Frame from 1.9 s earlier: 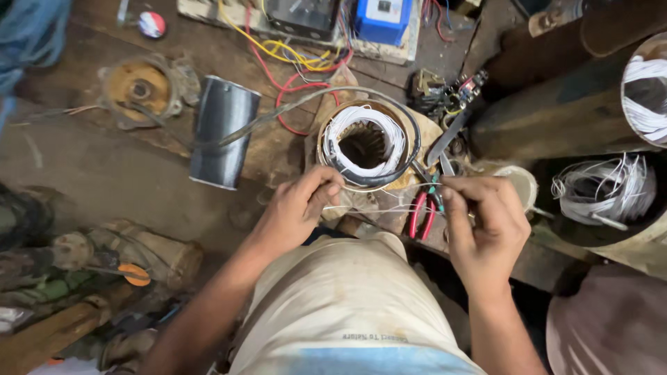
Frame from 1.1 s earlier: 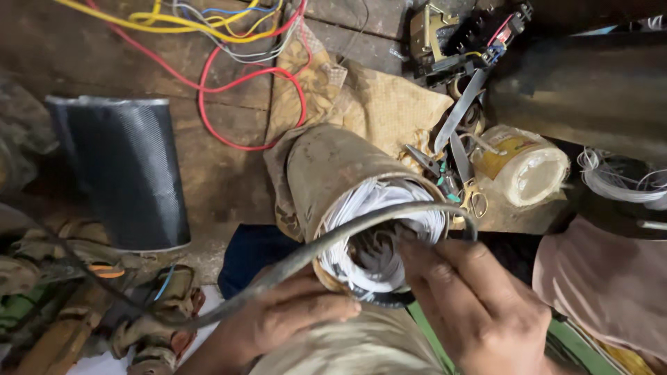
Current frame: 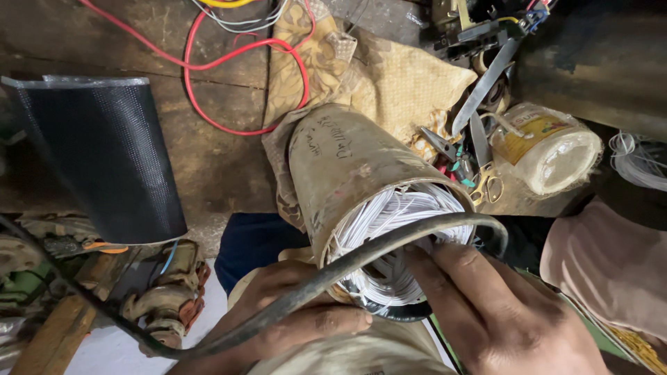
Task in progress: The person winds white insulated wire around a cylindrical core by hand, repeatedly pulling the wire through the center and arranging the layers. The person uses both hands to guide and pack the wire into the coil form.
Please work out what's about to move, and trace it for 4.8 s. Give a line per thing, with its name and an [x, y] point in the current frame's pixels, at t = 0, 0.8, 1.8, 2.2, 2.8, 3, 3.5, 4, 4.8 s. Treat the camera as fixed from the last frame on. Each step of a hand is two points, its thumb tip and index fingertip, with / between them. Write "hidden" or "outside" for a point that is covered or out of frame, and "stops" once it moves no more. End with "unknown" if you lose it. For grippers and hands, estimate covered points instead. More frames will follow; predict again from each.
cylindrical motor stator with white windings: [375, 208] [375, 209] [371, 212] [374, 211] [379, 221] [378, 207] [378, 201] [375, 197] [371, 183]
short length of white insulated wire: hidden hidden hidden hidden [401, 311] [400, 312] [403, 316] [421, 299] [405, 286]
left hand: [349, 337]/[369, 320] [347, 335]/[369, 319] [347, 336]/[371, 316] [352, 324]/[372, 312] [348, 324]/[374, 300] [348, 331]/[373, 309] [346, 335]/[378, 333] [356, 344]/[383, 330] [369, 333]/[389, 329]
right hand: [465, 308]/[420, 253] [443, 301]/[397, 249] [434, 296]/[396, 252] [427, 270]/[400, 237] [397, 230]/[388, 220] [401, 235]/[390, 225] [390, 223]/[381, 209] [386, 222]/[374, 211] [379, 207]/[376, 201]

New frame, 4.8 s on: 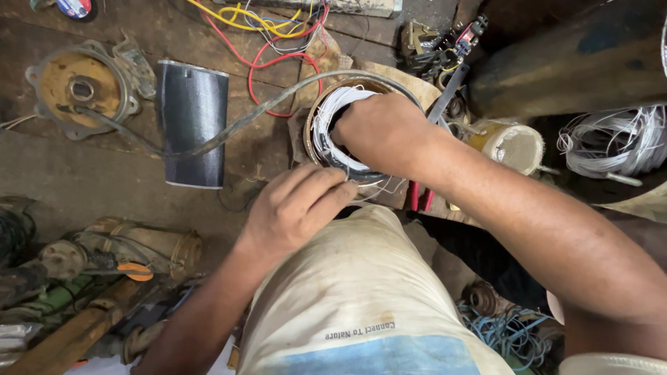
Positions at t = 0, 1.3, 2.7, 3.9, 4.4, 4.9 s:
cylindrical motor stator with white windings: [354, 130] [341, 116] [361, 130] [359, 127] [357, 123] [360, 117]
short length of white insulated wire: [373, 192] [389, 180] [391, 276] [384, 234] [388, 220] [364, 167]
left hand: [339, 200]/[350, 184] [348, 194]/[350, 177] [333, 163]/[348, 147] [373, 108]/[372, 107] [369, 71]/[371, 78] [360, 57]/[360, 47]
right hand: [359, 144]/[358, 145] [346, 138]/[346, 135] [383, 317]/[377, 304] [378, 282]/[375, 268] [417, 258]/[399, 257] [373, 199]/[371, 203]

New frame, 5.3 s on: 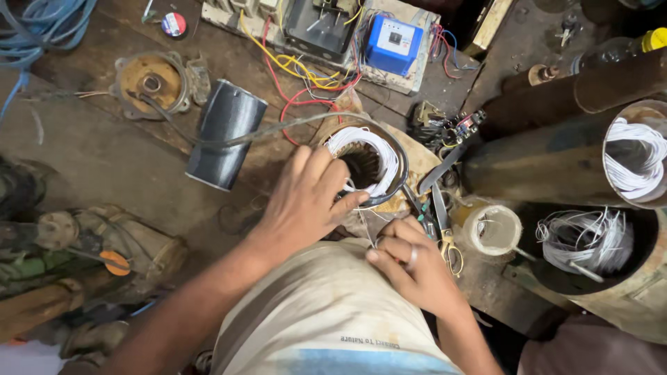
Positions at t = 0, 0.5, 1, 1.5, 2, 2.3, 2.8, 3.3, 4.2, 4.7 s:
short length of white insulated wire: [370, 235] [399, 229] [434, 174] [423, 144] [448, 199] [396, 226] [380, 222] [364, 234] [349, 244] [347, 216]
left hand: [363, 194]/[342, 181] [379, 210]/[363, 192] [384, 201]/[366, 195] [388, 186]/[372, 190] [375, 180]/[344, 186] [377, 205]/[363, 202] [370, 248]/[345, 236] [352, 243]/[334, 231] [334, 246]/[335, 247] [343, 267]/[347, 245]
right hand: [375, 250]/[380, 249] [417, 186]/[406, 186] [397, 167]/[399, 161] [384, 146]/[392, 146] [456, 202]/[433, 205] [425, 259]/[410, 269] [363, 283]/[381, 270] [378, 266]/[385, 257] [395, 313]/[371, 277] [346, 254]/[347, 234]

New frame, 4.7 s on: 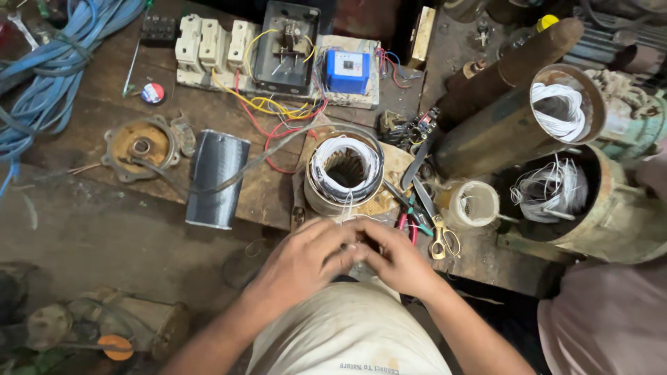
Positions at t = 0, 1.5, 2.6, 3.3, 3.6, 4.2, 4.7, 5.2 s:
short length of white insulated wire: [347, 214] [350, 206] [353, 250] [356, 255] [357, 255] [342, 269] [426, 227] [425, 212]
scissors with brass handles: [435, 221] [435, 221] [380, 224] [381, 207] [388, 215] [431, 219] [427, 211] [427, 211]
left hand: [356, 253]/[354, 233] [309, 213]/[303, 200] [328, 244]/[321, 243] [343, 262]/[332, 267] [332, 262]/[324, 269] [318, 259]/[319, 260] [421, 233]/[400, 213] [379, 204]/[352, 198]
right hand: [355, 248]/[351, 231] [451, 227]/[456, 226] [395, 253]/[415, 235] [404, 230]/[410, 215] [410, 232]/[414, 223] [426, 243]/[442, 238] [449, 218]/[441, 211] [438, 207]/[433, 202]

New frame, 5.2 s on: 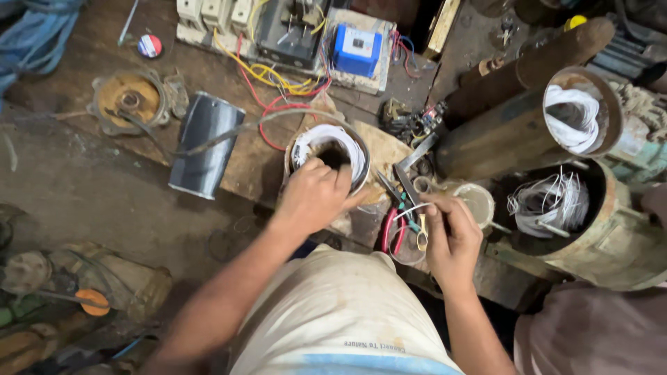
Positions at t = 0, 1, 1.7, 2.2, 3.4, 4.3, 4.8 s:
cylindrical motor stator with white windings: [327, 158] [321, 148] [331, 148] [331, 151] [330, 137] [329, 136] [330, 158]
short length of white insulated wire: [414, 207] [388, 213] [394, 222] [398, 228] [353, 158] [397, 164] [408, 181]
left hand: [367, 193]/[340, 183] [348, 189]/[333, 174] [355, 189]/[344, 170] [347, 125]/[354, 117] [293, 162]/[314, 155] [283, 175]/[286, 153] [284, 184]/[286, 167]
right hand: [427, 204]/[423, 197] [368, 170]/[346, 154] [368, 179]/[351, 162] [365, 176]/[351, 159] [375, 165]/[374, 147] [343, 172]/[345, 144] [334, 173]/[334, 175]

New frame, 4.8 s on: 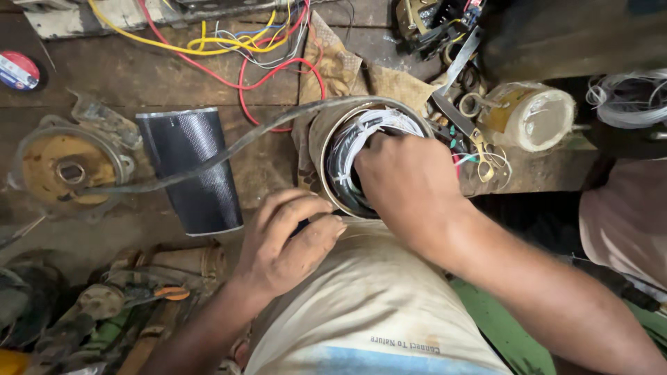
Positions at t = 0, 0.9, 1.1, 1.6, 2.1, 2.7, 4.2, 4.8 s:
short length of white insulated wire: [490, 161] [361, 232] [380, 245] [406, 259] [407, 240] [377, 237] [357, 203] [361, 226]
left hand: [337, 228]/[337, 219] [354, 245]/[346, 238] [342, 288]/[345, 282] [343, 266]/[346, 255] [359, 231]/[365, 221] [342, 234]/[355, 222] [360, 232]/[356, 218] [342, 241]/[349, 226]
right hand: [384, 177]/[382, 174] [391, 210]/[394, 185] [393, 298]/[403, 283] [395, 260]/[387, 262] [434, 314]/[435, 306] [407, 179]/[406, 161] [387, 162]/[373, 158] [404, 171]/[410, 165]

